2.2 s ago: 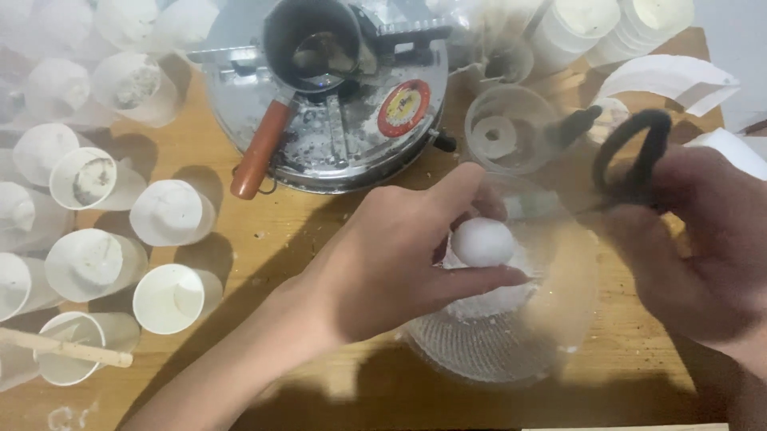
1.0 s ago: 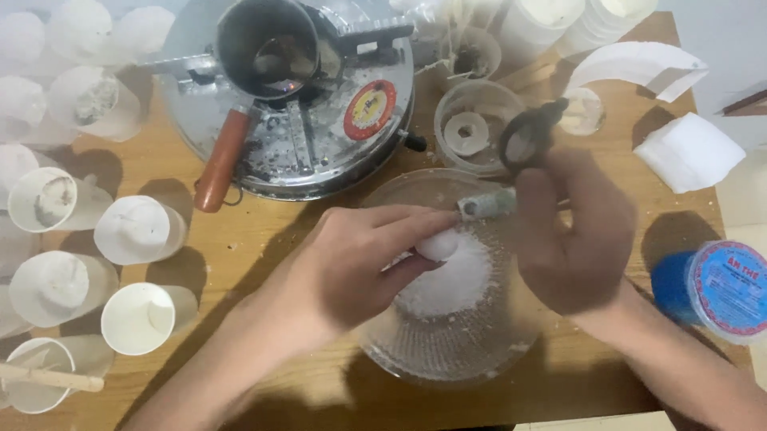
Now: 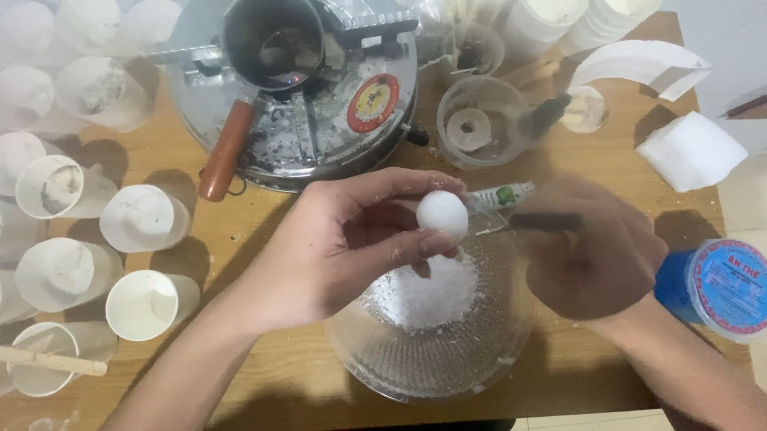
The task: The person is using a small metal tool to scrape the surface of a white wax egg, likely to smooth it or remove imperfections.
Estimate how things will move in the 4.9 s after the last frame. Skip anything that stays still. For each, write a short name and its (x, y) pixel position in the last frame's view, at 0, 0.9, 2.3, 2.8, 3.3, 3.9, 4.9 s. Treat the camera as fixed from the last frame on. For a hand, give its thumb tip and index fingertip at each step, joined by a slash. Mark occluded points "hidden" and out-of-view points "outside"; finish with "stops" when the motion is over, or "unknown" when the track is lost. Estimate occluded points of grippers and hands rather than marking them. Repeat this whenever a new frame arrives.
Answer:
white wax egg: (442, 215) (439, 233) (437, 243) (437, 251) (432, 246) (431, 249) (433, 218)
black-handled scissors: (533, 223) (493, 237) (463, 250) (460, 258) (473, 232) (452, 258) (481, 242)
left hand: (444, 240)/(463, 199) (453, 258)/(444, 200) (449, 263)/(434, 229) (448, 266)/(430, 242) (442, 259)/(422, 222) (434, 274)/(440, 232) (444, 224)/(437, 198)
right hand: (543, 209)/(522, 210) (511, 216)/(493, 222) (493, 224)/(463, 235) (471, 241)/(450, 248) (479, 221)/(477, 221) (466, 252)/(469, 239) (482, 223)/(471, 230)

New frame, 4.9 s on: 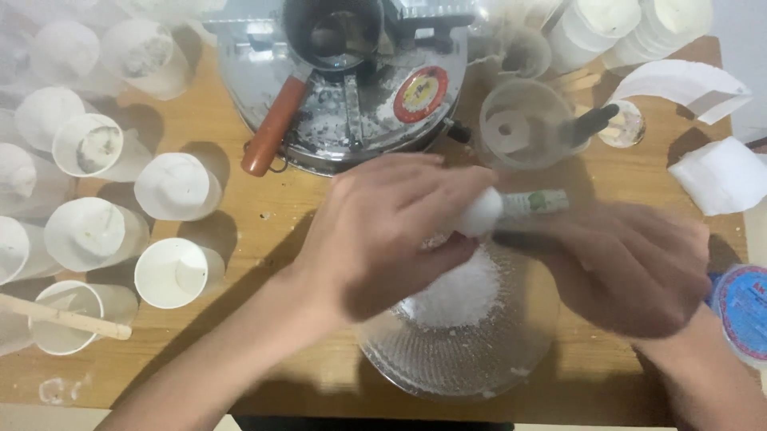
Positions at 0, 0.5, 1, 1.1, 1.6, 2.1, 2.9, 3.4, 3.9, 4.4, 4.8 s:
white wax egg: (479, 212) (485, 243) (482, 246) (483, 250) (483, 204) (487, 215) (485, 240) (480, 201) (475, 201) (467, 200) (478, 225)
black-handled scissors: (521, 241) (533, 267) (527, 261) (514, 283) (505, 223) (527, 247) (524, 230) (528, 212) (524, 216) (521, 214) (526, 204)
clear glass plate with wax shavings: (455, 289) (455, 289) (455, 289) (455, 289) (461, 259) (470, 231) (459, 233) stops
left hand: (487, 219)/(490, 191) (488, 267)/(484, 224) (492, 264)/(464, 241) (484, 280)/(478, 236) (483, 228)/(462, 205) (490, 249)/(476, 207) (493, 247)/(469, 232) (485, 229)/(499, 176) (495, 226)/(491, 179) (485, 225)/(482, 186) (487, 240)/(489, 207)
right hand: (524, 222)/(511, 228) (545, 244)/(521, 248) (549, 251)/(517, 249) (541, 267)/(524, 254) (513, 221)/(520, 208) (544, 228)/(529, 224) (537, 208)/(532, 210) (528, 205)/(550, 208) (528, 206)/(551, 210) (521, 207)/(548, 207) (529, 189)/(525, 194)

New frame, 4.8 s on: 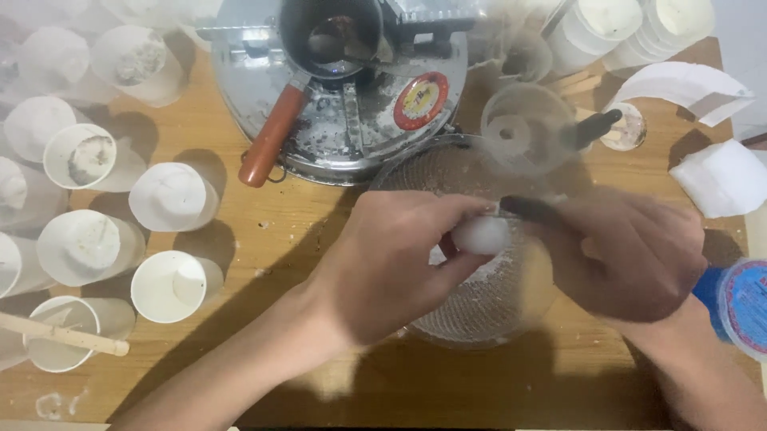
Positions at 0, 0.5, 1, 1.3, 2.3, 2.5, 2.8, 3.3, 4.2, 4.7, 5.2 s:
black-handled scissors: (530, 212) (517, 229) (519, 221) (529, 217) (537, 224) (552, 212) (555, 214) (544, 207) (552, 205) (532, 223) (544, 219)
left hand: (491, 251)/(493, 216) (484, 235)/(477, 230) (490, 243)/(489, 218) (490, 243)/(489, 218) (490, 239)/(465, 229) (490, 241)/(469, 226) (496, 242)/(472, 232) (490, 238)/(463, 236) (488, 240)/(465, 236) (489, 240)/(463, 234) (491, 244)/(454, 252)
right hand: (533, 197)/(528, 202) (515, 225)/(531, 221) (529, 207)/(545, 217) (521, 207)/(554, 211) (531, 223)/(531, 220) (546, 211)/(557, 216) (549, 214)/(558, 218) (539, 210)/(573, 225) (545, 200)/(542, 190) (518, 223)/(515, 217) (545, 212)/(535, 213)

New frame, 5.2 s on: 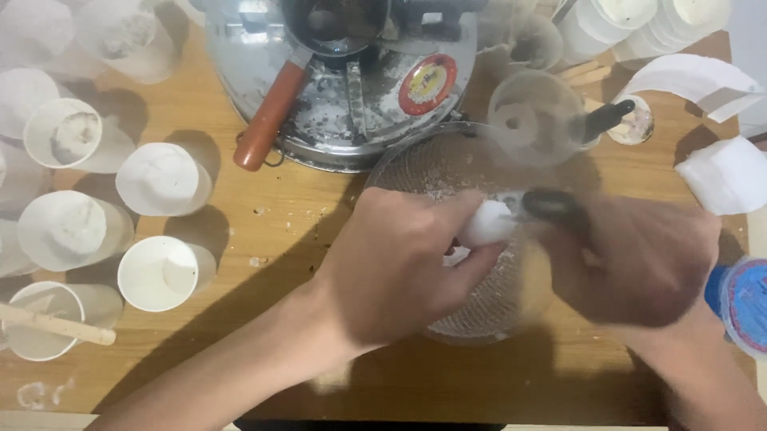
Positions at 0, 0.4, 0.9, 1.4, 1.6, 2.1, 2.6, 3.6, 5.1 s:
white wax egg: (488, 224) (496, 223) (508, 227) (511, 227) (508, 224) (507, 220) (509, 227) (505, 219) (491, 211)
black-handled scissors: (551, 212) (592, 216) (559, 232) (572, 229) (575, 206) (565, 218) (587, 201) (566, 216) (560, 203)
left hand: (500, 236)/(461, 243) (527, 251)/(493, 249) (531, 258)/(518, 235) (527, 261)/(518, 233) (522, 260)/(521, 226) (529, 256)/(509, 234) (528, 263)/(512, 241) (528, 253)/(494, 255) (495, 230)/(476, 208)
right hand: (554, 205)/(542, 205) (571, 218)/(568, 210) (541, 235)/(541, 225) (551, 225)/(546, 217) (569, 204)/(589, 234) (549, 230)/(560, 225) (591, 196)/(603, 244) (553, 223)/(549, 212) (548, 205)/(552, 205)

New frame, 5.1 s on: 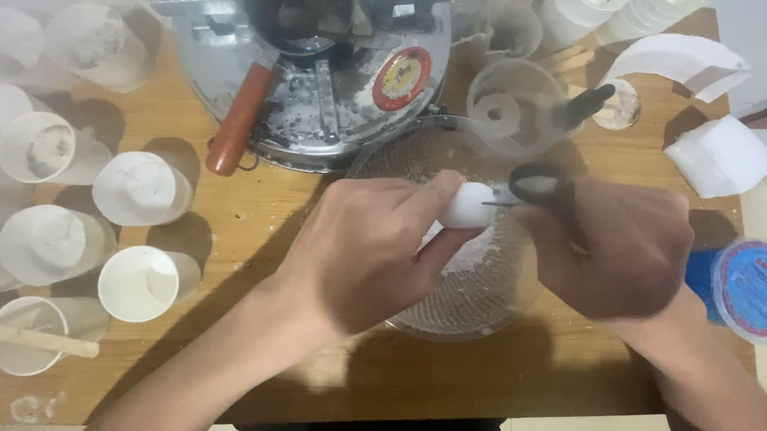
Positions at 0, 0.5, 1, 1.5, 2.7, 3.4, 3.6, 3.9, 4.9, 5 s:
white wax egg: (467, 206) (475, 213) (459, 208) (457, 211) (464, 203) (467, 172) (467, 173) (473, 185) (470, 203) (473, 204)
black-handled scissors: (542, 194) (547, 210) (529, 200) (514, 219) (509, 209) (527, 157) (515, 174) (520, 173) (512, 210) (525, 184)
left hand: (473, 224)/(452, 204) (495, 245)/(487, 201) (489, 244)/(475, 191) (492, 246)/(470, 197) (494, 213)/(453, 188) (511, 162)/(473, 152) (495, 176)/(462, 162) (515, 175)/(475, 167) (484, 209)/(461, 194) (512, 190)/(473, 188)
right hand: (529, 197)/(534, 196) (526, 213)/(529, 206) (522, 207)/(532, 213) (503, 224)/(495, 216) (499, 221)/(525, 222) (514, 171)/(531, 185) (503, 190)/(525, 200) (515, 183)/(530, 196) (501, 222)/(546, 239) (510, 198)/(537, 221)

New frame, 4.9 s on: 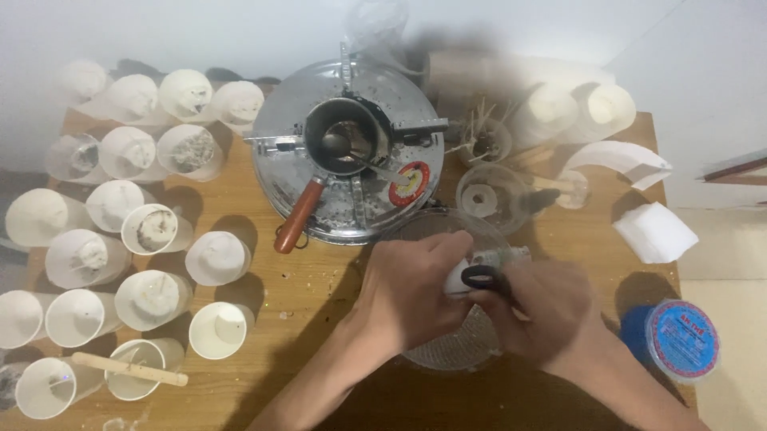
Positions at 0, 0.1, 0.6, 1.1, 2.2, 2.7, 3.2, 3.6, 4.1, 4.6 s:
black-handled scissors: (487, 283) (497, 262) (498, 266) (493, 270) (481, 274) (495, 259) (496, 265) (487, 278) (499, 254) (497, 249)
left hand: (466, 282)/(450, 274) (484, 272)/(458, 270) (485, 282)/(468, 258) (474, 281)/(464, 267) (468, 274)/(450, 272) (480, 271)/(450, 265) (485, 276)/(458, 271) (473, 288)/(463, 275) (484, 277)/(458, 281) (475, 273)/(451, 272)
right hand: (479, 292)/(511, 303) (486, 273)/(507, 288) (488, 275)/(510, 294) (482, 281)/(479, 270) (472, 289)/(488, 295) (485, 271)/(512, 288) (497, 276)/(513, 288) (490, 288)/(486, 280) (501, 267)/(516, 293) (499, 262)/(523, 284)

